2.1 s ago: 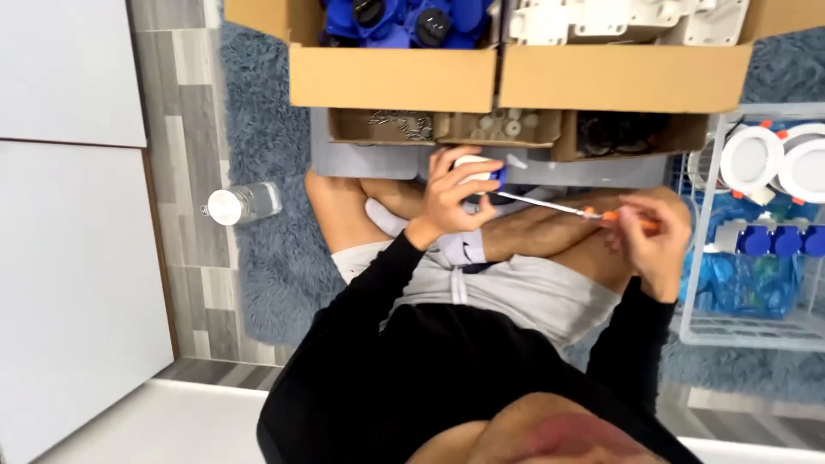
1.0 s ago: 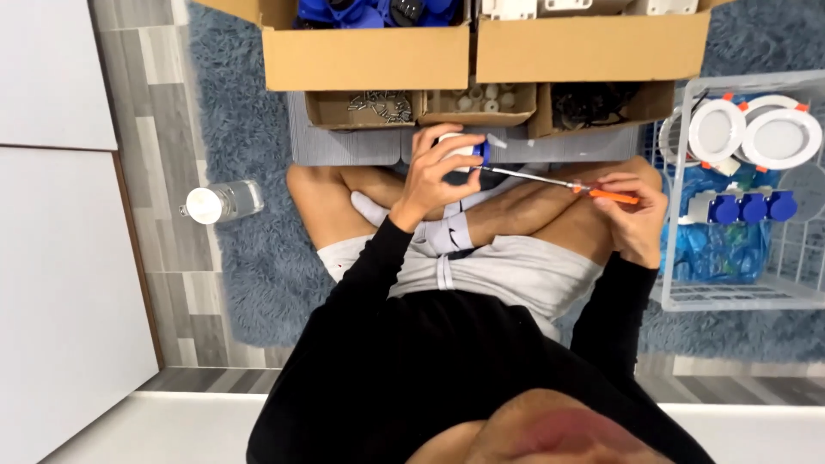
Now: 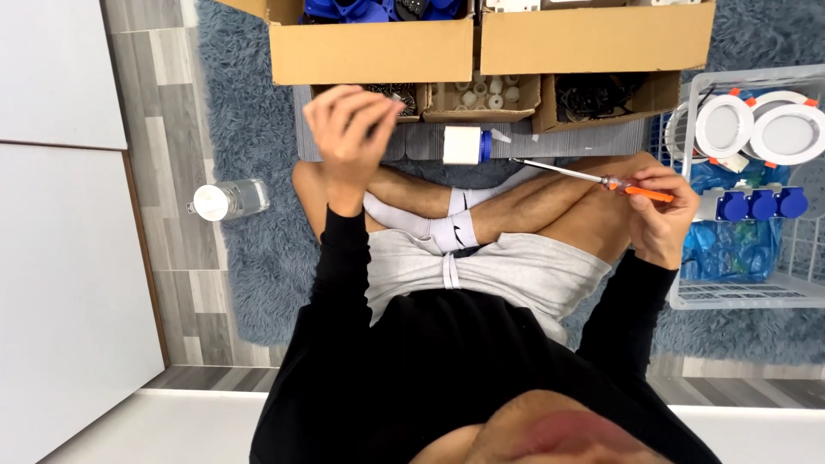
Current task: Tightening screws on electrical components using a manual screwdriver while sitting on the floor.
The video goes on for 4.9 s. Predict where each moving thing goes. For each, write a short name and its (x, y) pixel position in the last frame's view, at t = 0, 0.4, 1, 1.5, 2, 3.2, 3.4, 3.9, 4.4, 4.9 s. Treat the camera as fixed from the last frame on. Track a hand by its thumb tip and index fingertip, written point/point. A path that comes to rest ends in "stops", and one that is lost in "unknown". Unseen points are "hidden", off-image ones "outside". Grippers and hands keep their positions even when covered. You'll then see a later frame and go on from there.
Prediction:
orange-handled screwdriver: (593, 178) (592, 167) (581, 167) (578, 169) (570, 172) (567, 173) (570, 170) (569, 172) stops
left hand: (401, 102)/(393, 103) (471, 158)/(466, 144) (483, 167)/(483, 126) (479, 171)/(485, 150) (483, 166)/(482, 152) (480, 168)/(487, 159) stops
right hand: (633, 199)/(647, 188) (634, 192)/(643, 176) (637, 178)/(639, 169) (635, 178)/(637, 170) (625, 177)/(627, 171) (612, 166)/(609, 170) (606, 180)/(614, 171) (605, 174)/(607, 164) (605, 172)/(606, 163) (615, 163)/(600, 166)

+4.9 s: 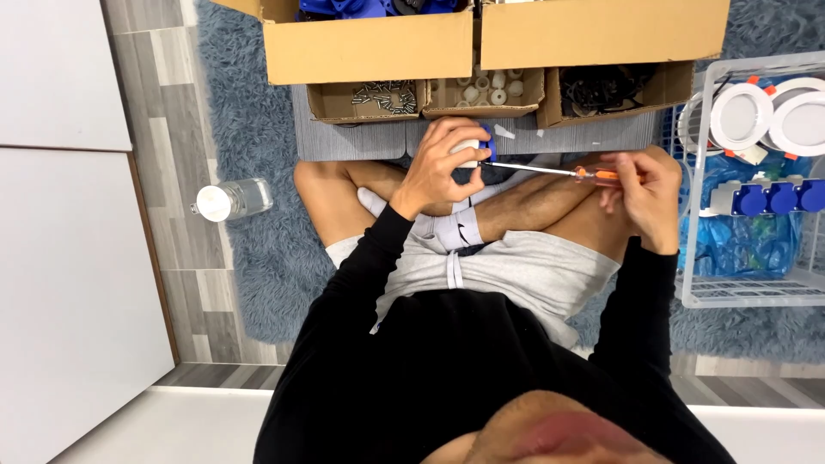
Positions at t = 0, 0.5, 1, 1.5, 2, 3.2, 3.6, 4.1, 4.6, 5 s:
orange-handled screwdriver: (571, 173) (572, 170) (572, 172) (572, 172) (579, 176) (502, 179) (466, 226) (446, 253) stops
blue flip-lid socket with black back: (489, 146) (487, 144) (487, 144) (487, 145) (487, 143) (486, 139) (487, 140) (462, 145) (469, 209) (464, 224)
white square socket housing: (465, 150) (462, 144) (462, 144) (463, 145) (461, 144) (461, 141) (465, 138) (456, 148) (450, 159) (450, 159)
left hand: (477, 167)/(485, 158) (477, 166)/(485, 155) (479, 166)/(486, 158) (479, 166)/(486, 160) (487, 162)/(487, 156) (487, 177)/(502, 145) (478, 170)/(493, 153) (476, 168)/(484, 139) (480, 229)/(479, 214) (477, 243)/(467, 227)
right hand: (620, 157)/(605, 160) (626, 163)/(613, 155) (605, 183)/(610, 161) (604, 190)/(616, 169) (627, 179)/(623, 171) (521, 191)/(519, 185) (468, 243)/(468, 230) (476, 221)/(474, 214) (494, 190)/(484, 179) (483, 208)/(476, 207)

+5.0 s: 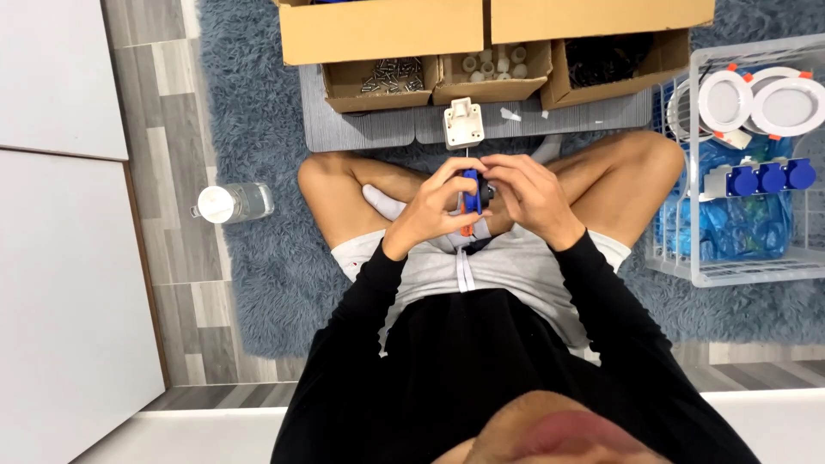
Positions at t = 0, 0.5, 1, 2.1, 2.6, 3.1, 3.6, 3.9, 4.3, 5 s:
orange-handled screwdriver: (467, 214) (467, 214) (467, 214) (499, 169) (526, 189) (525, 203) (516, 201) stops
blue flip-lid socket with black back: (474, 191) (428, 193) (436, 202) (431, 184) (417, 177) (424, 178) stops
left hand: (487, 211)/(478, 194) (447, 213)/(422, 192) (450, 219)/(428, 197) (414, 186)/(426, 164) (409, 177)/(413, 152) (432, 180)/(431, 159) (442, 182)/(437, 165) (443, 178)/(441, 165) (447, 176)/(442, 167) (444, 168)/(440, 162)
right hand: (493, 173)/(486, 172) (645, 72)/(640, 66) (549, 135)/(552, 125) (496, 180)/(499, 163) (543, 202)/(543, 181) (544, 207)/(549, 188) (540, 208)/(544, 196) (538, 209)/(540, 200) (529, 215)/(525, 196) (530, 218)/(531, 200)

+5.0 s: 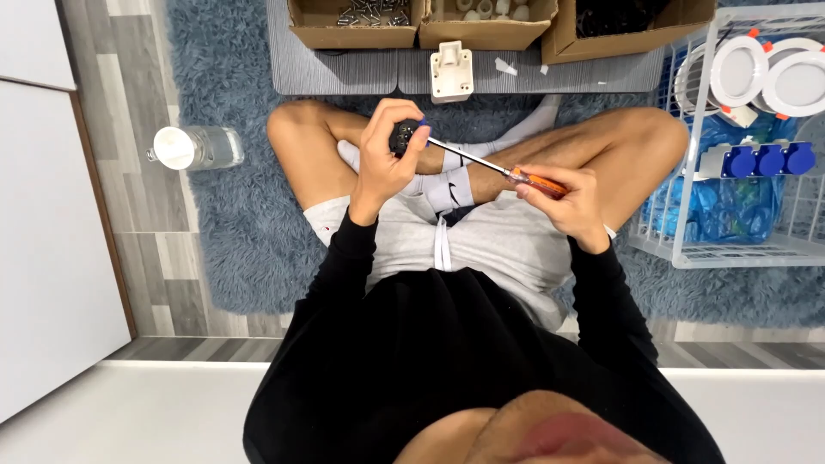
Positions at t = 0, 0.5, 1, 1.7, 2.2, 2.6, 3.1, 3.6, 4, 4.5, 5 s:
orange-handled screwdriver: (498, 169) (498, 171) (495, 175) (493, 179) (482, 181) (460, 181) (470, 151) (456, 167) (451, 150) stops
blue flip-lid socket with black back: (407, 137) (411, 140) (412, 143) (408, 141) (402, 137) (382, 133) (394, 134) (434, 158) (456, 174) (462, 188) (471, 191)
left hand: (427, 126)/(423, 118) (433, 130)/(429, 130) (430, 128)/(431, 130) (428, 128)/(426, 131) (426, 125)/(418, 130) (392, 116)/(393, 116) (429, 150)/(400, 116) (438, 147)/(442, 142) (449, 155)/(473, 149) (449, 159)/(474, 175) (464, 176)/(488, 190)
right hand: (517, 188)/(520, 168) (516, 188)/(517, 170) (507, 191)/(508, 172) (510, 196)/(513, 178) (498, 196)/(499, 177) (474, 203)/(475, 183) (484, 191)/(468, 178) (460, 197)/(458, 189) (441, 197)/(453, 143) (462, 199)/(458, 162) (500, 147)/(480, 168)

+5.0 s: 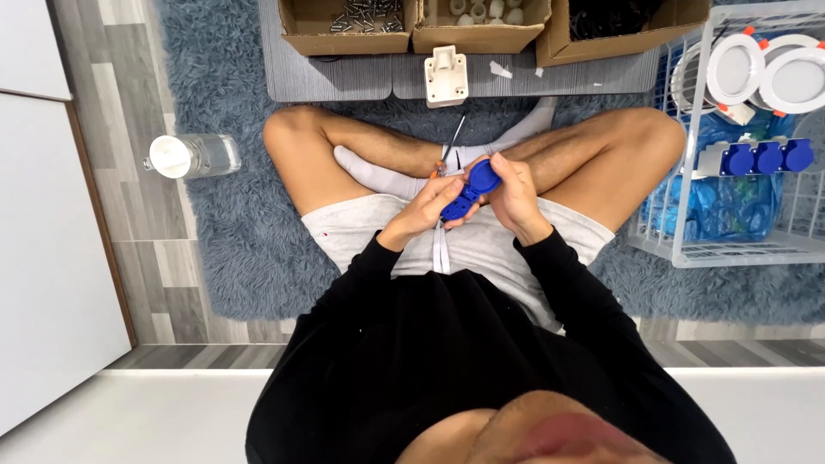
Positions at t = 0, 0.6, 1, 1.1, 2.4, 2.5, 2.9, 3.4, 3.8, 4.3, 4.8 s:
blue flip-lid socket with black back: (465, 195) (455, 187) (452, 182) (453, 181) (451, 172) stops
left hand: (458, 179)/(482, 194) (442, 155)/(471, 167) (445, 161)/(465, 156) (450, 165)/(465, 155) (454, 180)/(456, 154) (456, 185)/(454, 153) (437, 167)/(451, 148) (441, 174)/(449, 152) (456, 191)/(455, 148) (456, 192)/(456, 156) (457, 194)/(451, 151)
right hand: (494, 150)/(474, 172) (450, 204)/(456, 166) (437, 202)/(451, 157) (438, 202)/(453, 156) (458, 191)/(465, 153) (468, 181)/(469, 149) (462, 185)/(465, 158) (463, 187)/(463, 170) (471, 176)/(470, 153) (471, 173)/(465, 153) (465, 180)/(465, 153)

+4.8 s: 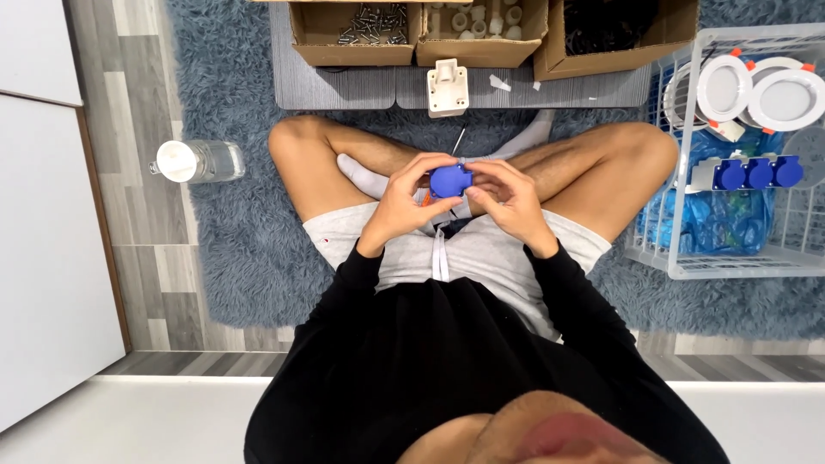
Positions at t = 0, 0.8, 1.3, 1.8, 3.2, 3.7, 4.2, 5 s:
left hand: (461, 201)/(455, 160) (460, 198)/(457, 161) (459, 197)/(458, 165) (461, 199)/(457, 159) (451, 187)/(454, 160) (453, 191)/(453, 156) (450, 188)/(451, 158) (459, 198)/(460, 171)

